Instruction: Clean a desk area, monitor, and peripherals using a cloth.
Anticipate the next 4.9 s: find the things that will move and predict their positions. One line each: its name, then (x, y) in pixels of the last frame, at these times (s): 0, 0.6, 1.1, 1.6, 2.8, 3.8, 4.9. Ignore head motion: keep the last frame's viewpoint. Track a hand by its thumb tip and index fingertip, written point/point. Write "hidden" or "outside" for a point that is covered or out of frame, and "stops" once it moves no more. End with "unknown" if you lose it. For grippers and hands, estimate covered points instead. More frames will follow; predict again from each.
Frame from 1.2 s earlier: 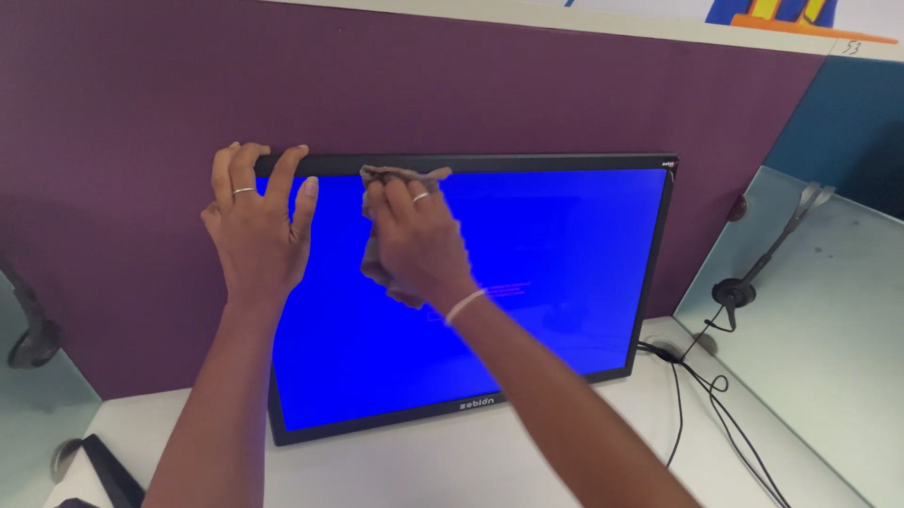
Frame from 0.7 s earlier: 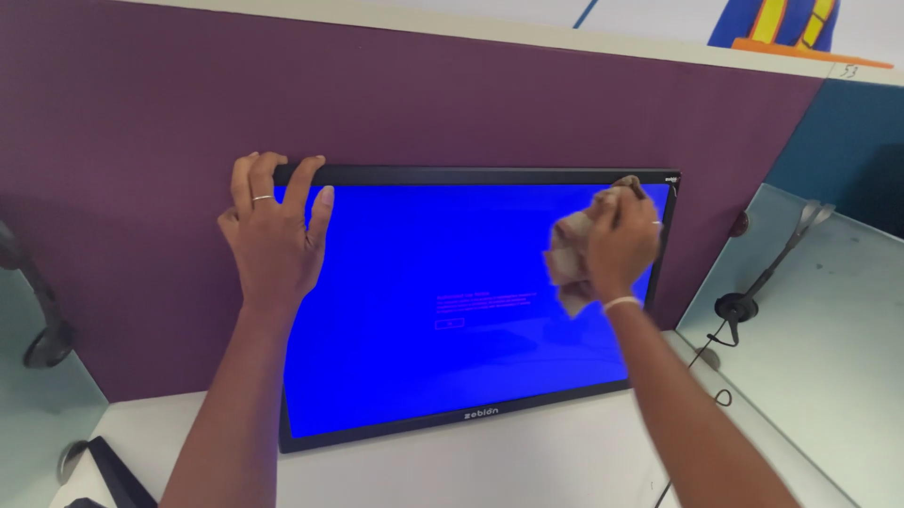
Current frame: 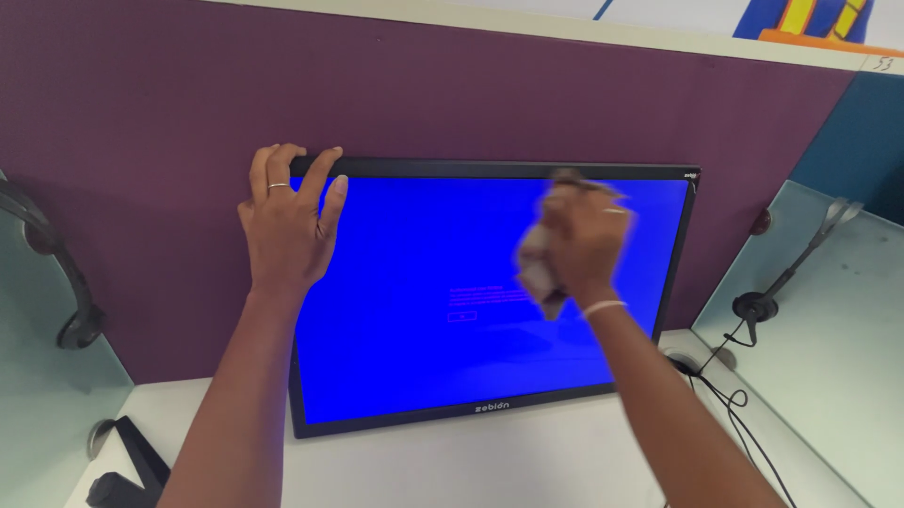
grey-brown cleaning cloth: (554, 247) (431, 246) (581, 253) (416, 260) (473, 250) (358, 271) (403, 378)
left hand: (348, 181)/(335, 157) (317, 168)/(323, 157) (306, 161)/(322, 157) (306, 161)/(322, 158) (304, 168)/(322, 160) (297, 176)/(319, 155) (293, 176)/(317, 155)
right hand: (554, 205)/(562, 203) (427, 225)/(434, 184) (585, 215)/(590, 186) (417, 230)/(418, 172) (458, 238)/(436, 201) (320, 280)/(301, 235) (374, 390)/(340, 373)

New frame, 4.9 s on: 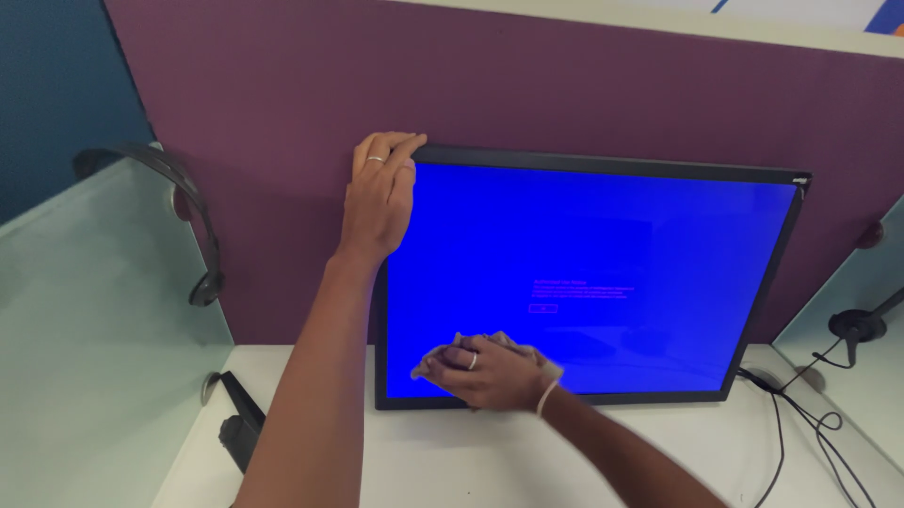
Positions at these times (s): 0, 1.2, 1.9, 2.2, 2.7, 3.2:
grey-brown cleaning cloth: (483, 363) (465, 228) (471, 219) (507, 249) (461, 245) (570, 246)
right hand: (454, 371)/(426, 351) (433, 245)/(418, 180) (446, 210)/(430, 167) (522, 216)/(539, 173) (443, 256)/(416, 207) (590, 217)/(627, 168)

